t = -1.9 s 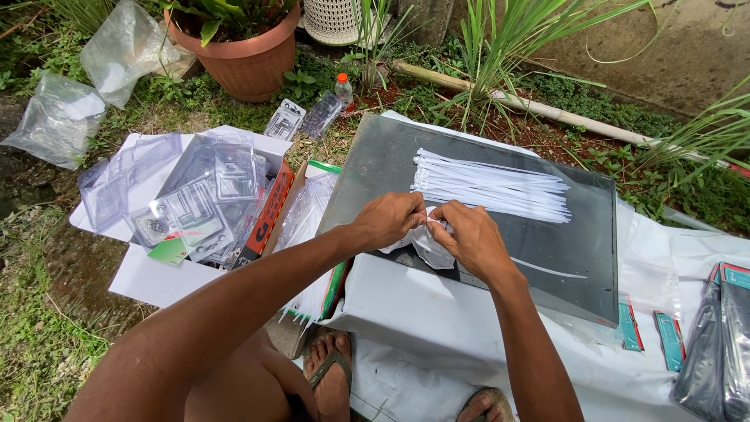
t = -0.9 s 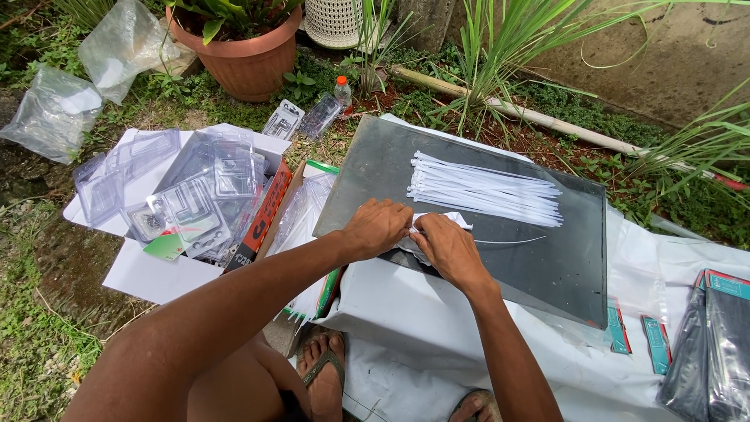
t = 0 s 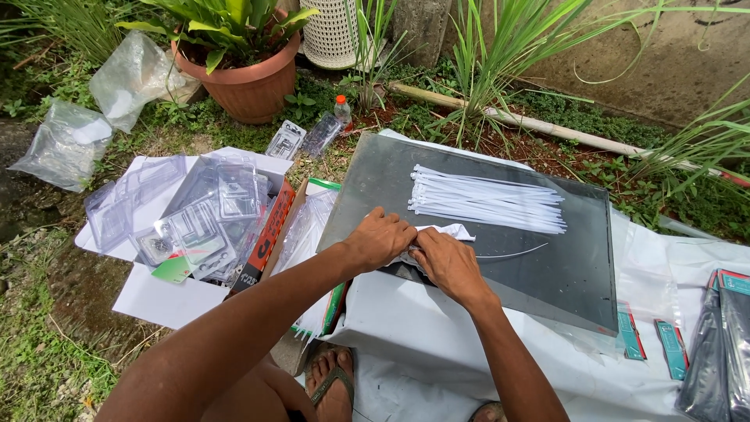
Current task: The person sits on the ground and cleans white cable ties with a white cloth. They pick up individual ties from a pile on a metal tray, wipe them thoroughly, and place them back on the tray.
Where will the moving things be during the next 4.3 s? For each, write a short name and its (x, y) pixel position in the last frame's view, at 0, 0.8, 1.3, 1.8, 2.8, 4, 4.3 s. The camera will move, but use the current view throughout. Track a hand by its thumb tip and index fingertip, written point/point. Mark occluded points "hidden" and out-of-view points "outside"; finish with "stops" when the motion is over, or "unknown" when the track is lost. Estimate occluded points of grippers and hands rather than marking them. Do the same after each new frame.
white cloth: (431, 243) (420, 248) (428, 253) (458, 251) (430, 245) (418, 246) (417, 248)
white cable tie: (479, 257) (451, 252) (382, 211) (397, 168) (494, 228) (484, 261) (484, 261)
left hand: (404, 246)/(403, 241) (377, 234)/(375, 231) (315, 175)/(315, 174) (339, 169)/(332, 160) (421, 236)/(420, 236) (404, 249)/(407, 242) (408, 245)/(412, 240)
right hand: (412, 253)/(421, 252) (424, 253)/(430, 251) (440, 249)/(445, 251) (481, 233)/(482, 234) (428, 238)/(434, 234) (415, 252)/(421, 249) (413, 254)/(420, 252)

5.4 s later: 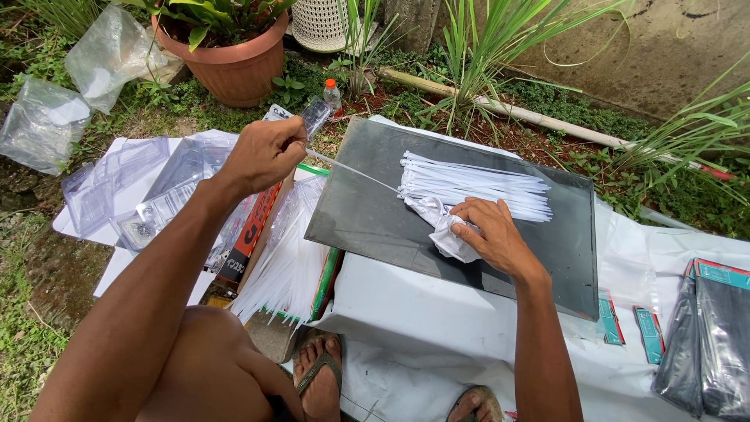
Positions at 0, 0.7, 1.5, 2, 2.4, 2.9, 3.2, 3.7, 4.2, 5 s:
white cloth: (445, 229) (400, 230) (405, 241) (399, 242) (405, 244) (407, 244) (406, 246) (403, 247) (407, 249) (433, 236)
white cable tie: (368, 177) (468, 204) (488, 235) (481, 229) (486, 242) (470, 224) (471, 228) (472, 238) (478, 251) (390, 187)
left hand: (303, 145)/(296, 150) (400, 202)/(395, 202) (409, 217)/(398, 218) (405, 217)/(397, 223) (411, 215)/(401, 219) (403, 215)/(394, 225) (401, 224)/(392, 229) (396, 218)/(388, 221) (406, 222)/(398, 226) (333, 157)/(318, 158)
right hand: (452, 227)/(456, 228) (411, 216)/(416, 196) (411, 224)/(418, 220) (407, 225)/(413, 218) (415, 221)/(419, 215) (412, 226)/(414, 219) (406, 230)/(410, 226) (403, 234)/(405, 225) (406, 230)/(413, 227) (443, 221)/(450, 221)

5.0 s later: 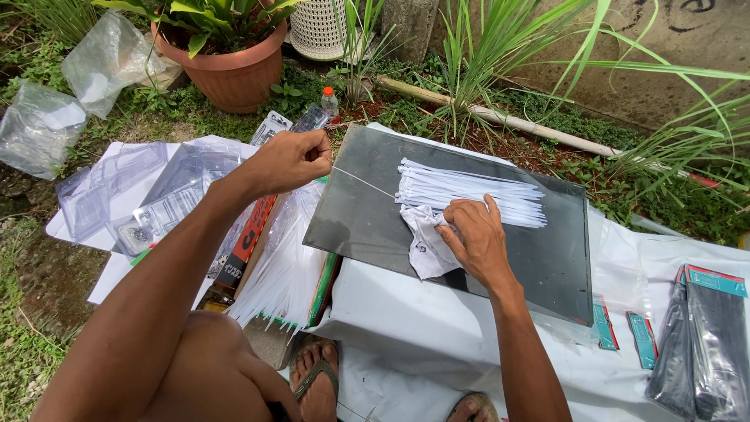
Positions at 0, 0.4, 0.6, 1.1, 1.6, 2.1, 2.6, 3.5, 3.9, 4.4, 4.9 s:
white cloth: (429, 243) (427, 248) (420, 242) (400, 246) (397, 246) (402, 245) (403, 244) (403, 249) (407, 243) (416, 240) (414, 239)
white cable tie: (387, 193) (374, 137) (416, 114) (475, 225) (466, 237) (465, 240) (460, 237) (461, 227) (452, 235) stops
left hand: (330, 164)/(316, 165) (274, 109)/(273, 115) (327, 140)/(326, 142) (406, 220)/(398, 220) (400, 225)/(392, 227) (396, 224)/(389, 225) (393, 226)/(386, 223) (400, 228)/(396, 227) (385, 235)/(381, 235) (387, 247)/(385, 244) (386, 240)/(381, 242)
right hand: (439, 227)/(446, 227) (430, 241)/(432, 237) (430, 226)/(431, 225) (412, 222)/(417, 217) (410, 227)/(412, 223) (418, 228)/(421, 224) (420, 227)/(423, 221) (408, 232)/(408, 221) (407, 243)/(406, 234) (394, 251)/(389, 231) (395, 249)/(393, 235)

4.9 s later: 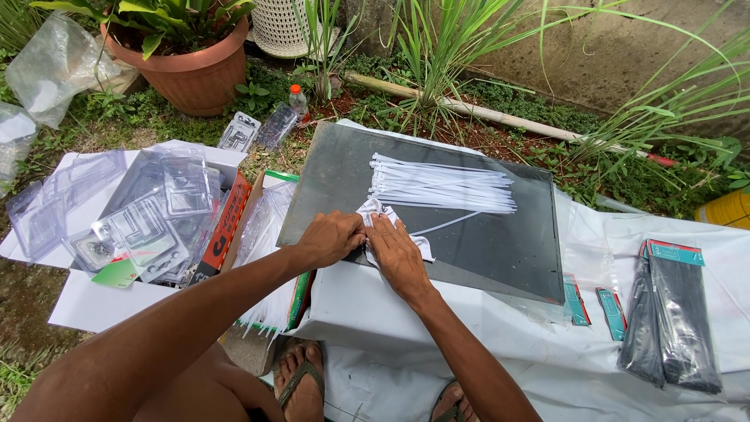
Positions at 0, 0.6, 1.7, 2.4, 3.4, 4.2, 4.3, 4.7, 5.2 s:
white cloth: (388, 233) (386, 237) (390, 234) (395, 236) (407, 231) (405, 244) (403, 244) (386, 237) (386, 237)
white cable tie: (427, 230) (427, 233) (344, 207) (369, 65) hidden hidden hidden hidden hidden
left hand: (360, 236)/(355, 238) (363, 237)/(357, 241) (288, 176)/(279, 180) (300, 99)/(297, 107) (393, 204)/(401, 166) (413, 243)/(418, 239) (420, 243)/(414, 234) (389, 175)/(385, 164) (370, 177)/(371, 173)
right hand: (370, 244)/(367, 230) (373, 244)/(368, 233) (388, 236)/(390, 227) (386, 237)/(387, 225) (429, 185)/(426, 172) (426, 194)/(432, 190) (425, 193)/(430, 190) (435, 179)/(433, 177) (422, 187)/(423, 184)

